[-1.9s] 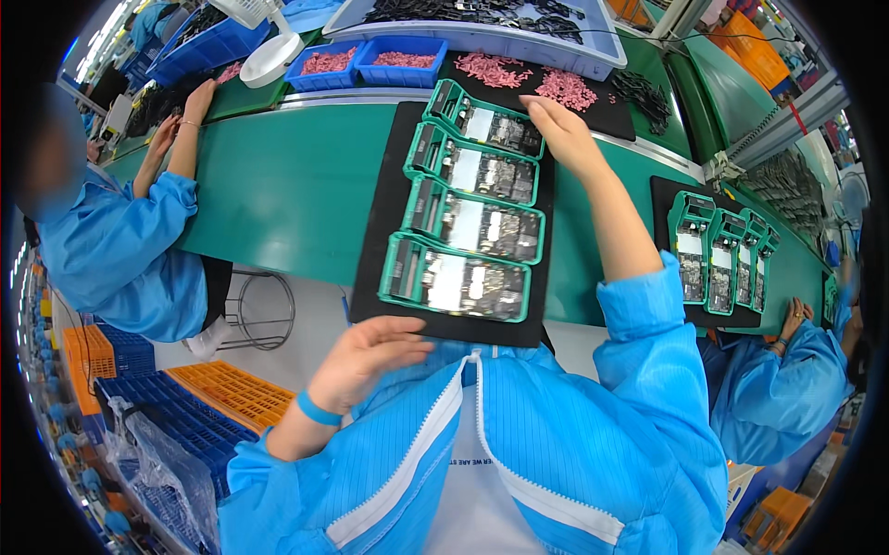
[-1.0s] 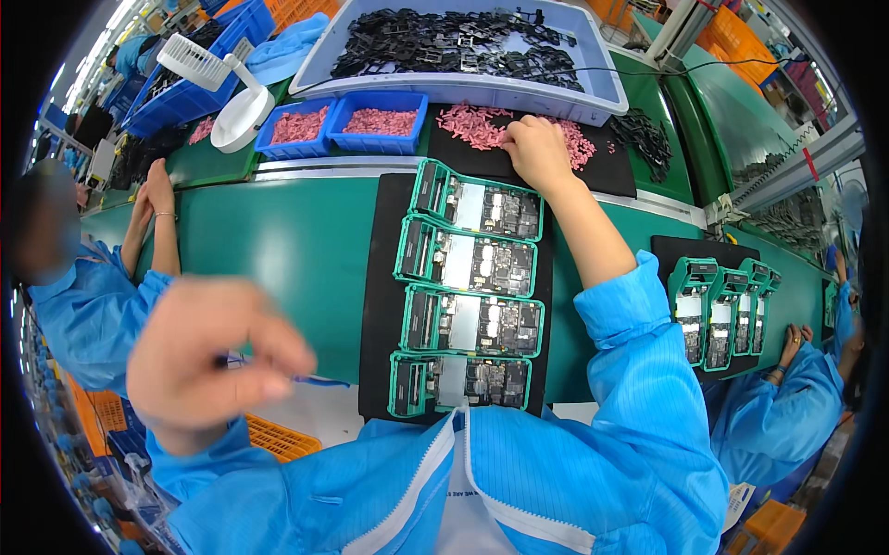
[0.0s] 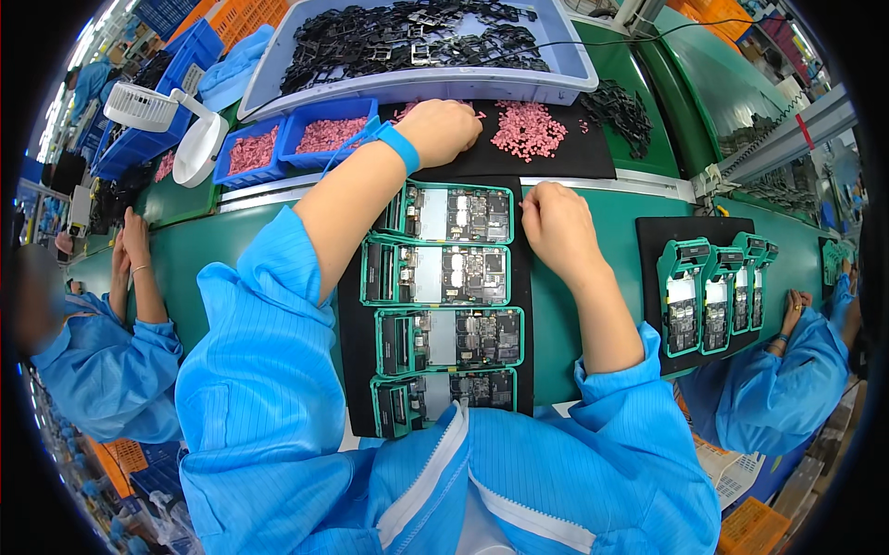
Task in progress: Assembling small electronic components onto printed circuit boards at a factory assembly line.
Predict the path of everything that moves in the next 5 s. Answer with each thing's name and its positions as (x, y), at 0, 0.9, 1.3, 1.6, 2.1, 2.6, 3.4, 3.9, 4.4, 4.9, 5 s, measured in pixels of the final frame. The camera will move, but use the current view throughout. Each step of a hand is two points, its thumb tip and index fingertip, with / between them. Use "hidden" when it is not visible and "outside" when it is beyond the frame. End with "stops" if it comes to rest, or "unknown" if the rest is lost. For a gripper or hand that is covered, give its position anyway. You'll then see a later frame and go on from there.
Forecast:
left hand: (461, 141)/(463, 143) (456, 145)/(461, 141) (478, 150)/(477, 147) (475, 159)/(471, 155) (471, 216)/(469, 215) (457, 219)/(469, 215) (460, 225)/(475, 220) (521, 153)/(521, 150) (508, 150)/(507, 146) (528, 156)/(523, 151) (524, 155)/(520, 149)
right hand: (529, 202)/(535, 205) (521, 220)/(524, 219) (519, 219)/(522, 220) (520, 218)/(522, 219) (519, 216)/(523, 215) (521, 215)/(523, 217) (486, 114)/(483, 110) (553, 158)/(555, 154) (528, 158)/(532, 152) (542, 160)/(547, 156) (540, 156)/(545, 154)

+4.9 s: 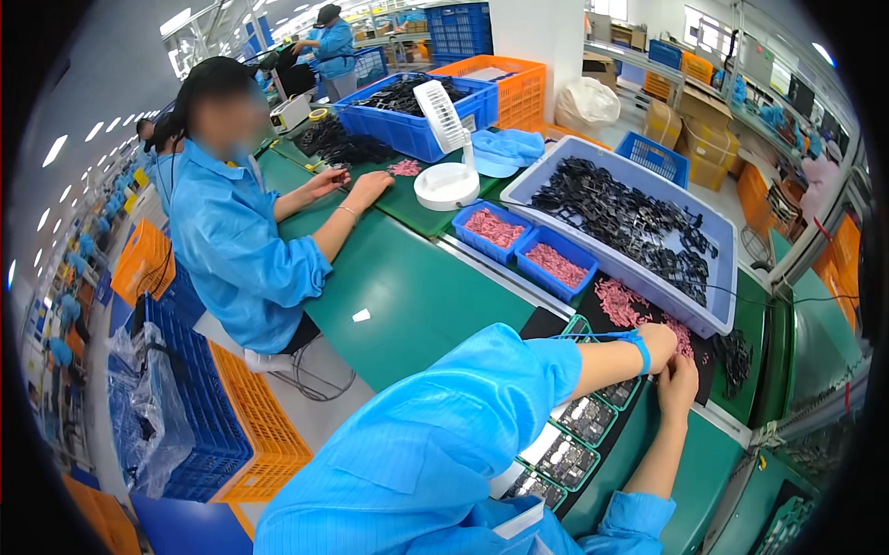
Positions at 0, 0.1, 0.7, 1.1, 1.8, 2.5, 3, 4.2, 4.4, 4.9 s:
left hand: (658, 359)/(657, 353) (656, 356)/(656, 350) (663, 362)/(665, 353) (650, 355)/(653, 350) (618, 360)/(618, 356) (617, 360)/(614, 358) (609, 359)/(617, 358) (652, 340)/(652, 338) (643, 340)/(642, 336) (646, 345)/(648, 342)
right hand: (666, 365)/(670, 365) (666, 363)/(670, 363) (674, 360)/(681, 360) (671, 358)/(677, 359) (650, 384)/(651, 385) (637, 392)/(638, 393) (606, 399)/(610, 398) (658, 361)/(663, 359) (659, 358)/(662, 353) (646, 416)/(652, 417)

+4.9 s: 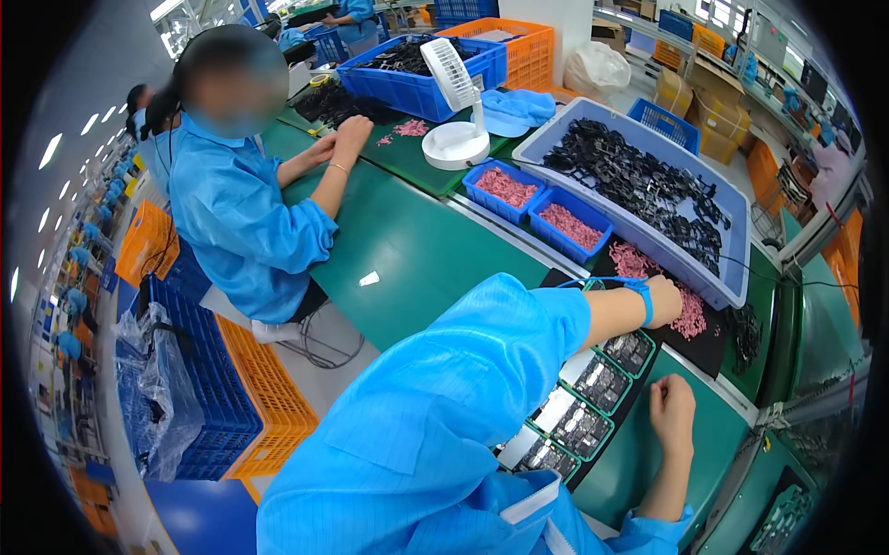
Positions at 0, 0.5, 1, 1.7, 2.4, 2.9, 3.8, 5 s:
black tray with four green circuit board housings: (567, 395) (567, 395) (567, 395) (567, 395) (567, 395) (567, 395) (560, 376) (719, 494)
left hand: (659, 315)/(661, 311) (631, 330)/(630, 326) (591, 404)/(591, 400) (589, 411)/(589, 407) (572, 294)/(574, 288) (533, 288)/(535, 284) (530, 284)/(535, 276) (534, 290)/(536, 285)
right hand: (657, 387)/(663, 389) (626, 404)/(631, 406) (625, 407)/(628, 407) unknown

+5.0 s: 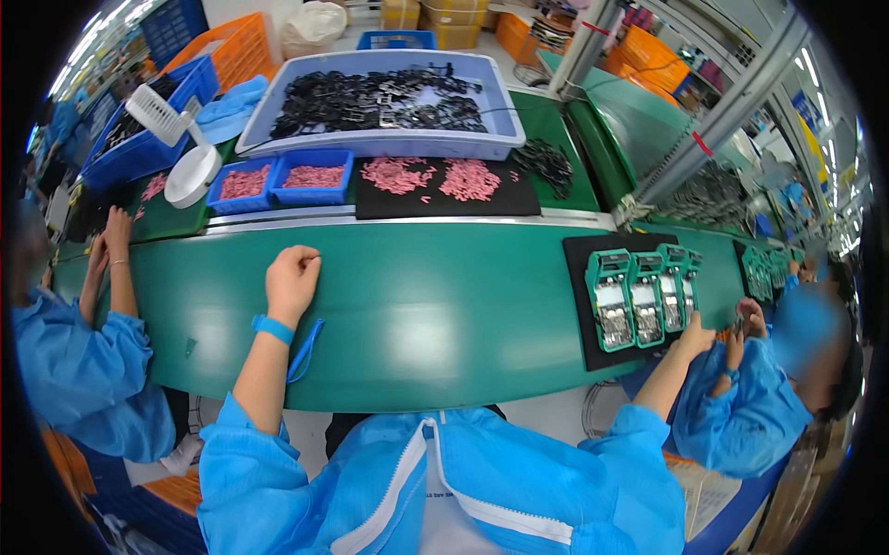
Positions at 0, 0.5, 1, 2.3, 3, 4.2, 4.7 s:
left hand: (320, 257)/(319, 252) (440, 200)/(441, 201) (440, 197)/(437, 194) (433, 248)/(429, 245) (430, 279)/(425, 273) (425, 254)/(425, 257) (438, 247)/(437, 248)
right hand: (699, 315)/(710, 322) (503, 203)/(502, 198) (480, 199)/(488, 200) (503, 200)/(509, 201) (475, 270)/(480, 268) (467, 254)/(473, 251) (466, 235)/(466, 235)

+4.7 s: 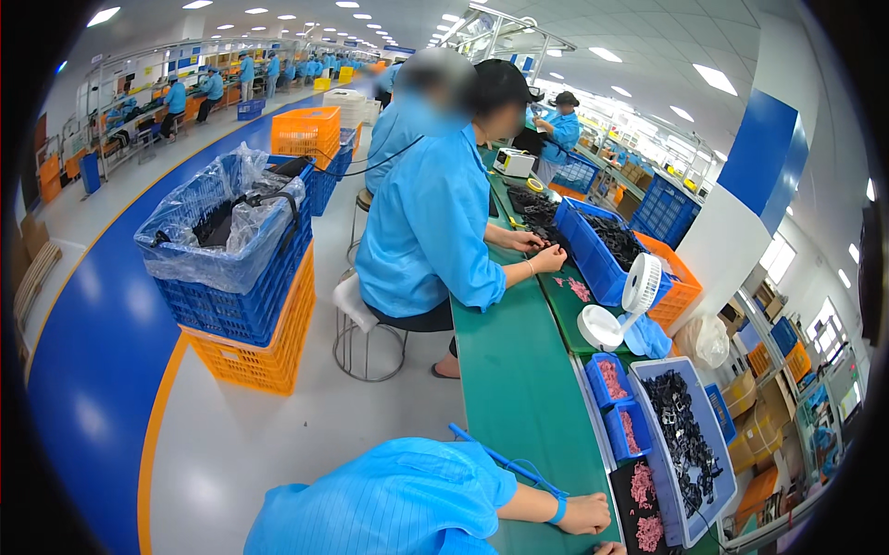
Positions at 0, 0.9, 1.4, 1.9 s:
left hand: (592, 531)/(591, 531) (595, 534)/(593, 531) (607, 544)/(607, 531) (608, 549)/(601, 544)
right hand: (608, 545)/(606, 545) (608, 538)/(603, 538) (609, 542)/(606, 544) outside

